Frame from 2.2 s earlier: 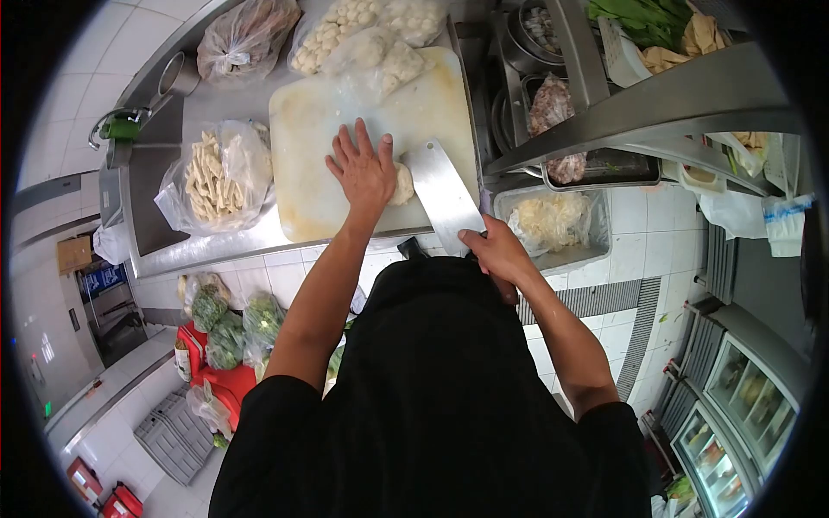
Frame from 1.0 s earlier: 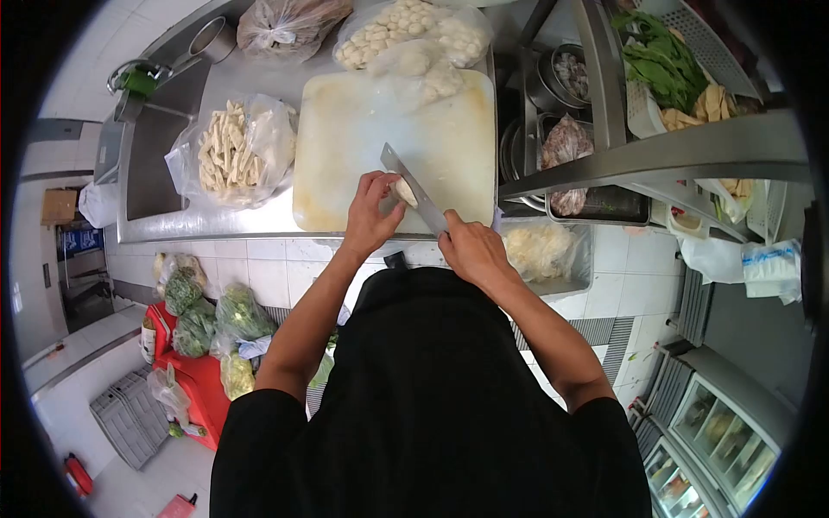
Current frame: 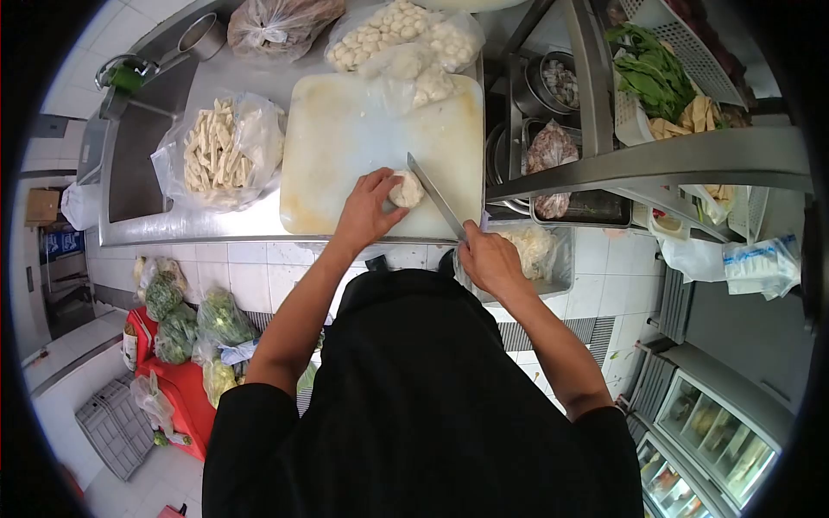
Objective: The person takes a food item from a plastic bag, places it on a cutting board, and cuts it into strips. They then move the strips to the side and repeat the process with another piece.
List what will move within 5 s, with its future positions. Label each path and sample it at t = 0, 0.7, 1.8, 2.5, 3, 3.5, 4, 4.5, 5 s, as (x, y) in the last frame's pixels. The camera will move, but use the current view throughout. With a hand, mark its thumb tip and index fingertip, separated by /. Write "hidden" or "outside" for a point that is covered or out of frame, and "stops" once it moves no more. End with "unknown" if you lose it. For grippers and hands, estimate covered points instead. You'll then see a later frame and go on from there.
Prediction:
steel cleaver: (435, 196) (421, 185) (407, 178) (407, 189) (376, 166) (363, 168) (420, 162) (405, 201) (510, 202)
round pale food piece: (405, 189) (408, 194) (407, 189) (407, 185) (401, 181) (400, 176) (409, 187) (420, 177) (422, 183)
left hand: (401, 210)/(399, 179) (402, 196)/(403, 178) (397, 197)/(394, 184) (391, 200)/(389, 187) (388, 206)/(387, 192) (388, 205)/(385, 194) (385, 193)/(400, 165) (405, 157)/(407, 153) (393, 201)/(433, 178)
right hand: (467, 242)/(475, 236) (458, 231)/(464, 224) (451, 222)/(454, 212) (452, 236)/(455, 226) (416, 204)/(423, 199) (410, 208)/(413, 201) (468, 218)/(465, 193) (446, 240)/(442, 222) (514, 258)/(514, 247)

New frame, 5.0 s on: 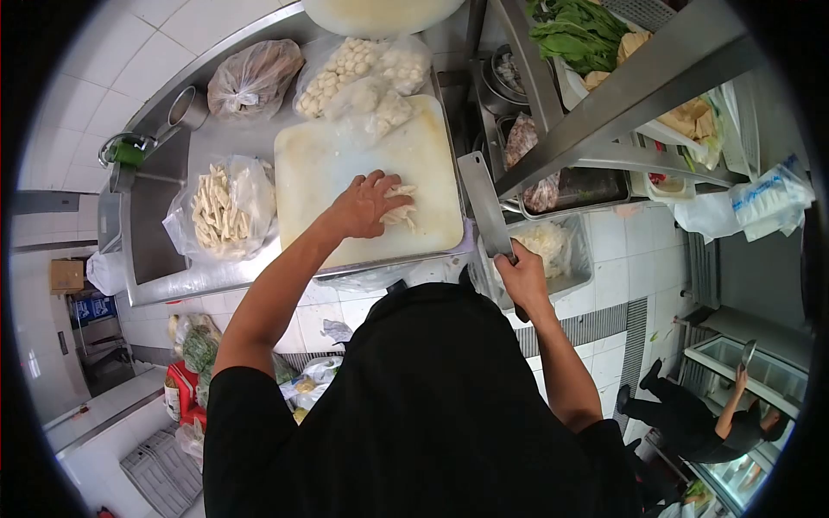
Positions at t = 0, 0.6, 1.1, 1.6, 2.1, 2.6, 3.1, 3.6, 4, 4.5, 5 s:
steel cleaver: (484, 203) (483, 206) (462, 200) (456, 197) (460, 223) (482, 185) (441, 238) (436, 236) (421, 228) (411, 232) (384, 215)
round pale food piece: (399, 205) (360, 176) (188, 202) hidden hidden hidden hidden hidden hidden hidden hidden
round pale food piece: hidden hidden hidden hidden hidden (358, 191) (390, 223) (391, 223) (390, 222) (391, 221) (374, 216)
left hand: (376, 226)/(408, 198) (365, 182)/(363, 166) (192, 197)/(193, 193) (248, 163)/(252, 156) (362, 108)/(359, 100) (340, 192)/(348, 176) (382, 174)/(365, 161) (387, 176)/(364, 162) (386, 176)/(364, 159) (385, 175)/(362, 159) (372, 227)/(362, 204)
right hand: (498, 257)/(499, 246) (495, 257)/(494, 248) (479, 249)/(475, 240) (474, 247)/(473, 236) (483, 273)/(486, 269) (492, 234)/(499, 226) (457, 272)/(460, 275) (452, 269)/(458, 275) (432, 259)/(438, 264) (416, 260)/(422, 266) (422, 251)/(429, 246)

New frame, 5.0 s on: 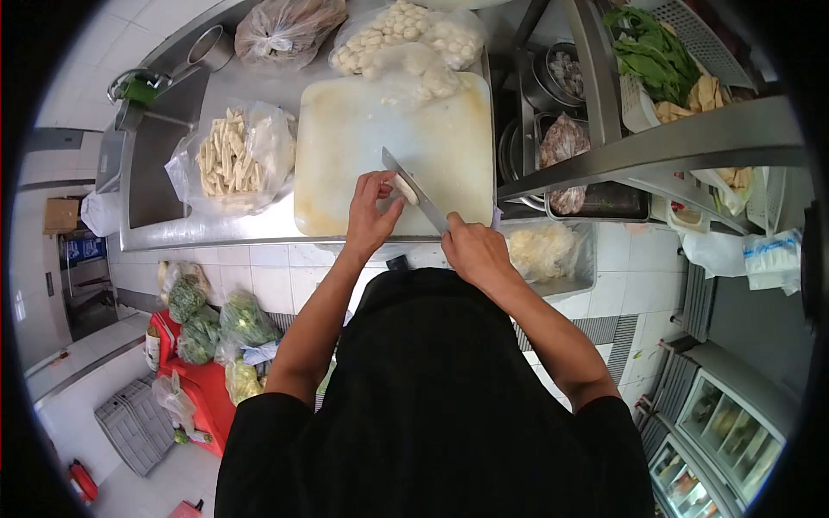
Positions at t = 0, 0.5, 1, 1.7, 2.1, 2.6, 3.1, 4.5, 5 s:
steel cleaver: (416, 190) (418, 183) (449, 181) (447, 198) (401, 153) (414, 177) (431, 193) (406, 191) (384, 178)
round pale food piece: (404, 189) (404, 188) (419, 180) (419, 190) (416, 191) (419, 180) (415, 177) (409, 173) (412, 169)
left hand: (400, 200)/(394, 174) (405, 197)/(398, 172) (422, 199)/(412, 165) (414, 191)/(413, 175) (414, 193)/(412, 176) (413, 194)/(409, 179) (409, 197)/(405, 181) (402, 200)/(398, 193) (388, 215)/(384, 190)
right hand: (450, 235)/(458, 232) (451, 213)/(456, 210) (482, 230)/(488, 223) (489, 244)/(494, 237) (440, 193)/(445, 188) (456, 219)/(460, 212) (473, 238)/(479, 231) (452, 230)/(456, 226) (440, 217)/(439, 205)

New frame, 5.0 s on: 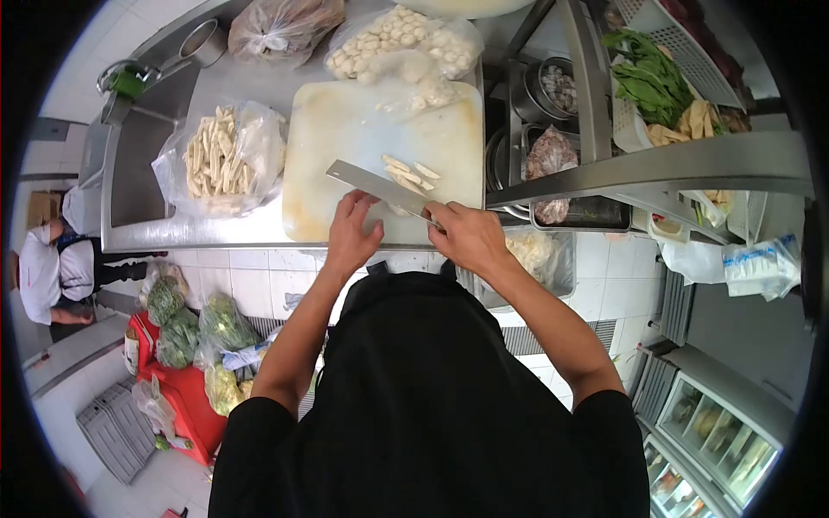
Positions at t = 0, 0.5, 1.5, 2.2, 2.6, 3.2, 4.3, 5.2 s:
steel cleaver: (378, 186) (502, 187) (513, 203) (492, 196) (501, 212) (521, 234) (449, 223) (425, 206)
round pale food piece: (407, 179) (426, 185) (206, 135) hidden hidden hidden hidden hidden
left hand: (379, 223)/(376, 198) (401, 196)/(423, 176) (223, 141)/(212, 143) (213, 146)/(198, 129) (390, 88)/(397, 75) (398, 75)/(404, 59) (400, 144)/(373, 132) (396, 144)/(371, 135)
right hand: (433, 227)/(432, 215) (508, 242)/(511, 233) (513, 253)/(512, 256) (497, 248)/(497, 244) (504, 266)/(504, 264) (523, 285)/(526, 289) (458, 258)/(460, 262) (424, 242)/(426, 244)

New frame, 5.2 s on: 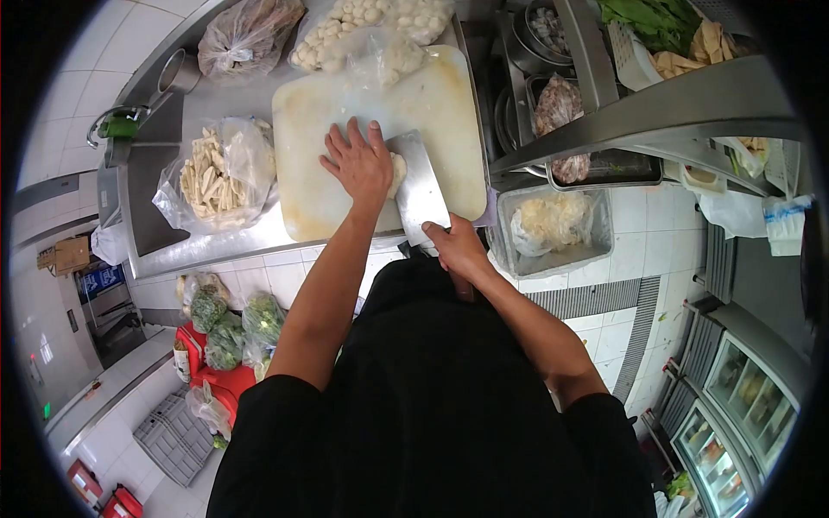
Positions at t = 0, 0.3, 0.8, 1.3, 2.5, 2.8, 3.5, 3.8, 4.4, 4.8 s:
steel cleaver: (420, 186) (411, 182) (394, 169) (465, 181) (411, 175) (385, 151) (371, 149) (397, 175) (377, 158) (413, 194)
round pale food piece: (392, 174) (390, 172) (395, 169) (407, 161) (405, 187) (404, 187) (399, 186) (404, 183) (402, 185) (405, 177)
left hand: (376, 127)/(351, 122) (367, 129)/(347, 122) (397, 183)/(380, 158) (405, 180)/(389, 157) (402, 190)/(397, 170) (402, 191)/(396, 171) (402, 192)/(394, 176) (396, 196)/(389, 179) stops
right hand: (423, 225)/(428, 226) (422, 222)/(433, 217) (440, 220)/(443, 213) (498, 241)/(509, 231) (457, 220)/(463, 212) (430, 190)/(438, 184) (416, 188)/(421, 177) (451, 216)/(454, 207) (429, 199)/(434, 188) (463, 236)/(475, 230)

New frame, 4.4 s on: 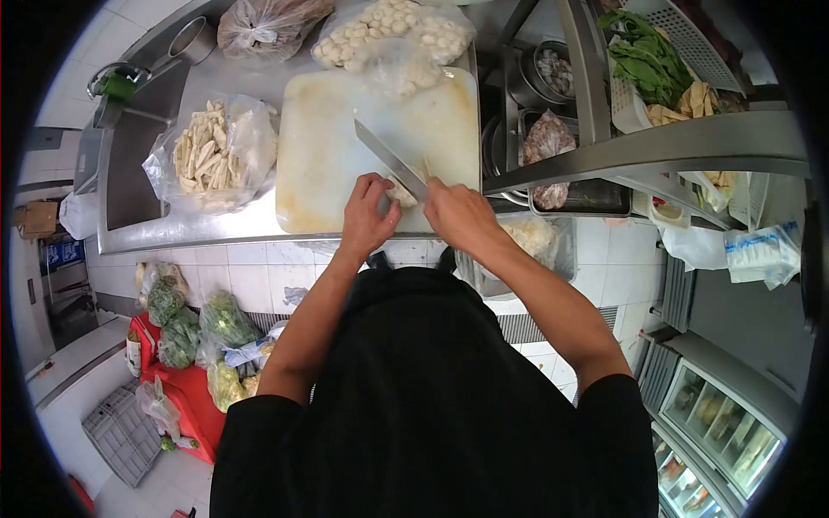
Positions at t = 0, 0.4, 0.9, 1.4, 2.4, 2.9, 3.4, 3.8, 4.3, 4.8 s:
steel cleaver: (390, 159) (421, 197) (393, 186) (424, 175) (469, 182) (463, 184) (480, 199) (491, 199) (426, 125) (476, 160)
round pale food piece: (405, 189) (409, 182) (405, 177) (409, 184) (262, 147) hidden hidden hidden hidden hidden
round pale food piece: hidden hidden hidden hidden hidden hidden hidden hidden (349, 159) (367, 187)
thin clear plastic bag for large food pieces: (399, 69) (399, 69) (399, 69) (399, 69) (399, 69) (399, 69) (405, 64) (396, 98) (349, 121) (353, 116)
left hand: (396, 203)/(391, 185) (396, 202)/(391, 187) (396, 201)/(391, 192) (383, 217)/(405, 173) (279, 153)/(261, 134) (227, 129)/(202, 113) (411, 68)/(401, 59) (403, 106)/(387, 75) (349, 167)/(340, 142) (372, 139)/(367, 124)
right hand: (434, 204)/(438, 195) (463, 240)/(473, 237) (434, 228)/(442, 222) (450, 210)/(459, 205) (483, 230)/(488, 238) (475, 234)/(480, 241) (486, 252)/(495, 263) (496, 251)/(502, 258) (446, 162)/(452, 165) (491, 211)/(495, 213)

